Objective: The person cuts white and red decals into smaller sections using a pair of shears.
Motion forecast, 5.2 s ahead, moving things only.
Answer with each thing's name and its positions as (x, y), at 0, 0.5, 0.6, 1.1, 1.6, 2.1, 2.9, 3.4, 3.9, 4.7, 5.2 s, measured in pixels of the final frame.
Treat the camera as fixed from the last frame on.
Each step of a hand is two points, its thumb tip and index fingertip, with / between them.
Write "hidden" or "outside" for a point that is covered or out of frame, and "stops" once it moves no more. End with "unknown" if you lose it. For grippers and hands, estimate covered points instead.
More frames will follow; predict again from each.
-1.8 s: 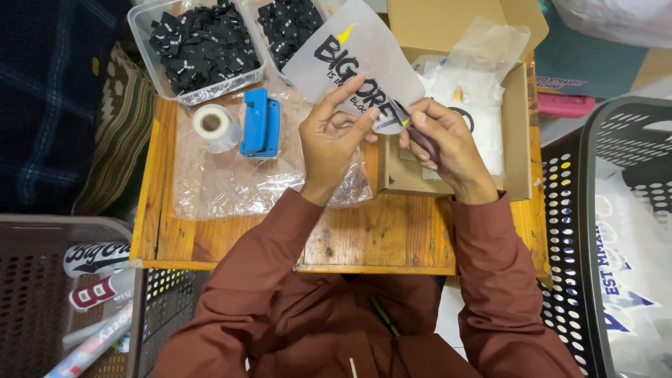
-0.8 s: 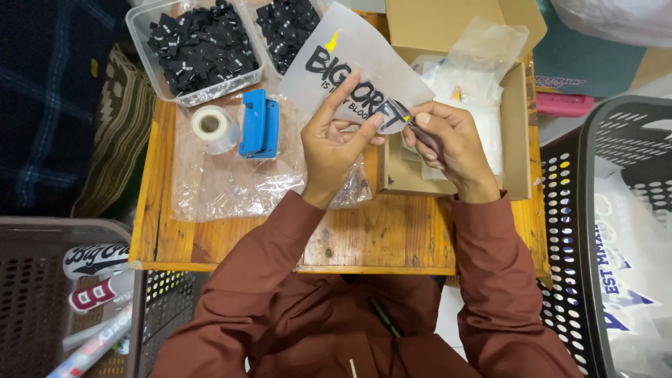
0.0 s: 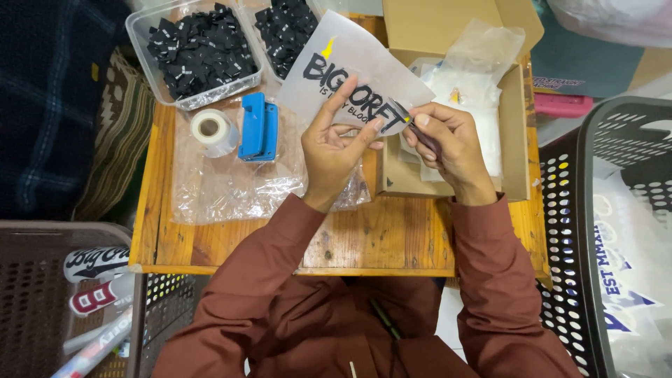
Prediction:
translucent BIG ORET decal sheet: (352, 80) (352, 81) (353, 80) (354, 80) (353, 81) (357, 80) (387, 94) (383, 108) (382, 110) (384, 119) (390, 119)
pink-handled thread snips: (417, 130) (417, 130) (417, 130) (418, 130) (416, 130) (420, 116) (447, 113) (438, 120) (425, 119) (422, 119) (421, 114)
left hand: (380, 124)/(354, 80) (379, 124)/(352, 82) (379, 124)/(352, 81) (381, 126)/(354, 83) (380, 125)/(354, 82) (356, 111)/(346, 77) (371, 110)/(359, 81) (380, 110)/(370, 108) (377, 112)/(367, 111) (389, 124)/(378, 108) (386, 120)/(385, 120)
right hand: (418, 116)/(404, 118) (417, 117)/(404, 117) (417, 117)/(404, 117) (416, 116)/(403, 115) (414, 116)/(401, 116) (423, 112)/(409, 105) (454, 91)/(429, 96) (448, 103)/(415, 101) (430, 109)/(410, 121) (425, 117)/(402, 129) (428, 108)/(409, 124)

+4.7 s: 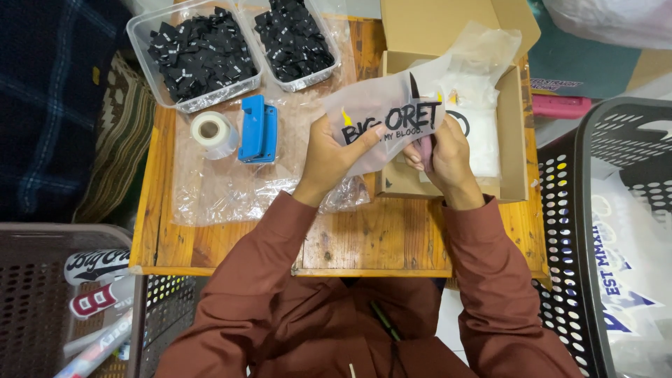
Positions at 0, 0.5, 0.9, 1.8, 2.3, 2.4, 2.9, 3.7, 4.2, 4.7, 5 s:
translucent BIG ORET decal sheet: (384, 120) (390, 119) (388, 119) (391, 120) (391, 121) (392, 121) (394, 124) (394, 125) (384, 124) (350, 98) (343, 93)
pink-handled thread snips: (422, 120) (421, 114) (421, 114) (420, 111) (419, 108) (420, 105) (422, 103) (422, 102) (423, 99) (449, 98) (449, 101)
left hand: (388, 125)/(378, 109) (385, 120)/(385, 121) (384, 120)/(385, 122) (386, 122)/(385, 122) (385, 125)/(384, 124) (385, 129)/(385, 128) (385, 132)/(383, 133) (386, 132)/(384, 138) (381, 124)/(378, 132) (349, 91)/(351, 93) (334, 94)/(338, 79)
right hand: (424, 118)/(402, 130) (427, 109)/(409, 124) (429, 109)/(412, 122) (422, 115)/(407, 117) (421, 118)/(403, 111) (423, 116)/(405, 109) (425, 108)/(405, 111) (432, 103)/(425, 117) (433, 99)/(420, 122) (433, 107)/(427, 93) (416, 113)/(448, 124)

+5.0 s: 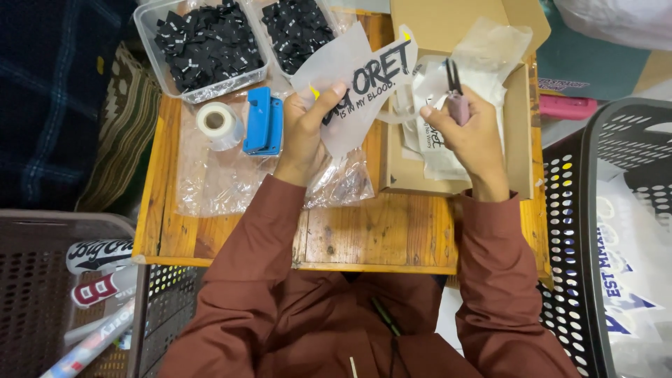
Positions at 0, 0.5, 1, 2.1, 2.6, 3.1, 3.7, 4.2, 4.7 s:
translucent BIG ORET decal sheet: (351, 86) (271, 52) (304, 61) (408, 87) (363, 77) (361, 77) (364, 84) (370, 88) (383, 96)
pink-handled thread snips: (457, 98) (414, 120) (415, 128) (488, 91) (443, 106) (448, 98) (435, 105) (439, 115) (429, 128)
translucent film offcut: hidden (371, 110) (330, 164) stops
left hand: (341, 87)/(346, 73) (261, 61)/(271, 36) (290, 67)/(296, 56) (372, 138)/(377, 104) (374, 102)/(363, 89) (373, 103)/(361, 94) (367, 95)/(362, 93) (373, 97)/(368, 99) (383, 110)/(375, 115)
right hand: (422, 108)/(454, 121) (387, 125)/(380, 116) (395, 134)/(393, 125) (458, 82)/(458, 90) (412, 104)/(417, 106) (430, 97)/(424, 93) (450, 88)/(418, 87) (444, 106)/(428, 109) (429, 121)/(418, 124)

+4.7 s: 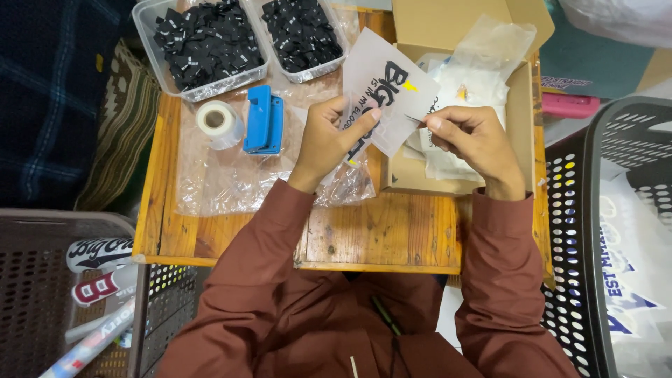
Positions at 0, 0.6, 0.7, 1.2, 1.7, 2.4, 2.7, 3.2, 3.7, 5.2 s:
translucent BIG ORET decal sheet: (384, 94) (384, 95) (384, 95) (385, 95) (367, 95) (370, 94) (370, 96) (370, 97) (371, 99) (383, 112)
pink-handled thread snips: (430, 127) (432, 128) (432, 128) (432, 128) (440, 108) (424, 108) (425, 110) (425, 110) (425, 109) (430, 105)
left hand: (384, 109)/(376, 115) (384, 109)/(378, 116) (385, 109)/(379, 116) (386, 109)/(380, 115) (378, 105)/(367, 96) (383, 109)/(369, 92) (384, 103)/(370, 89) (384, 104)/(371, 93) (385, 105)/(372, 95) (397, 124)/(388, 103)
right hand: (430, 119)/(419, 123) (432, 120)/(420, 125) (431, 119)/(420, 124) (432, 119)/(421, 127) (451, 93)/(422, 91) (433, 95)/(408, 93) (436, 96)/(410, 94) (434, 96)/(410, 94) (433, 96)/(412, 96) (438, 95)/(421, 107)

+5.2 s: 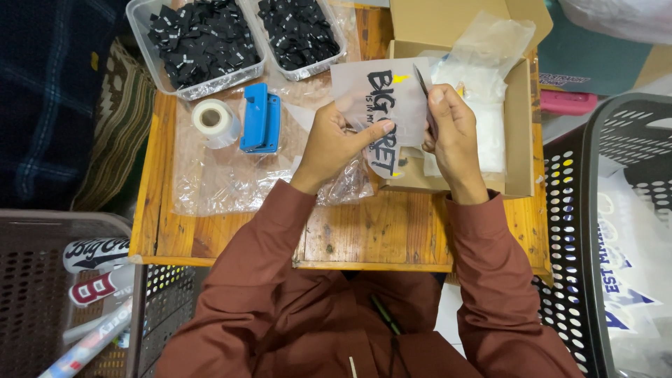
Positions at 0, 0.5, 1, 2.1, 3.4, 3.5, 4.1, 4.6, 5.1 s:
translucent BIG ORET decal sheet: (381, 110) (385, 118) (385, 119) (391, 124) (374, 134) (373, 134) (348, 128) (373, 131) (384, 75)
pink-handled thread snips: (428, 103) (432, 107) (430, 103) (429, 96) (416, 111) (415, 110) (404, 119) (434, 104) (446, 97)
left hand: (395, 122)/(386, 101) (396, 127)/(389, 104) (396, 134)/(389, 104) (401, 139)/(397, 107) (387, 130)/(386, 106) (384, 132)/(383, 103) (355, 125)/(355, 88) (378, 121)/(386, 114) (387, 158)/(383, 109)
right hand: (437, 93)/(419, 105) (437, 91)/(426, 108) (441, 94)/(427, 104) (440, 92)/(431, 107) (423, 100)/(419, 118) (422, 100)/(417, 119) (411, 111)/(402, 124) (411, 110)/(414, 113) (421, 99)/(424, 103)

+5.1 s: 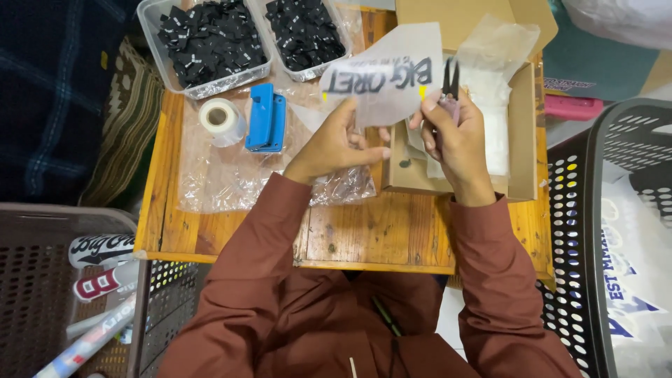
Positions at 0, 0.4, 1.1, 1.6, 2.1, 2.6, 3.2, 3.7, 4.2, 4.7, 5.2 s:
translucent BIG ORET decal sheet: (388, 77) (386, 96) (371, 86) (370, 86) (366, 92) (384, 108) (383, 100) (382, 96) (383, 100) (373, 78) (357, 72)
pink-handled thread snips: (449, 99) (455, 95) (445, 102) (441, 102) (435, 102) (466, 95) (467, 97) (469, 96) (470, 96) (442, 104) (443, 104)
left hand: (390, 158)/(386, 110) (384, 126)/(382, 128) (366, 97)/(364, 106) (364, 96)/(362, 107) (365, 113)/(366, 85) (365, 109)/(362, 73) (358, 91)/(349, 62) (342, 80)/(345, 61) (365, 108)/(353, 77) (364, 101)/(354, 73) (355, 92)/(351, 77)
right hand: (425, 101)/(427, 105) (436, 96)/(437, 99) (421, 103)/(424, 107) (418, 105)/(421, 108) (418, 105)/(421, 115) (428, 97)/(447, 100) (437, 97)/(447, 102) (437, 97)/(450, 99) (438, 94)/(451, 96) (405, 115)/(428, 108) (414, 106)/(432, 109)

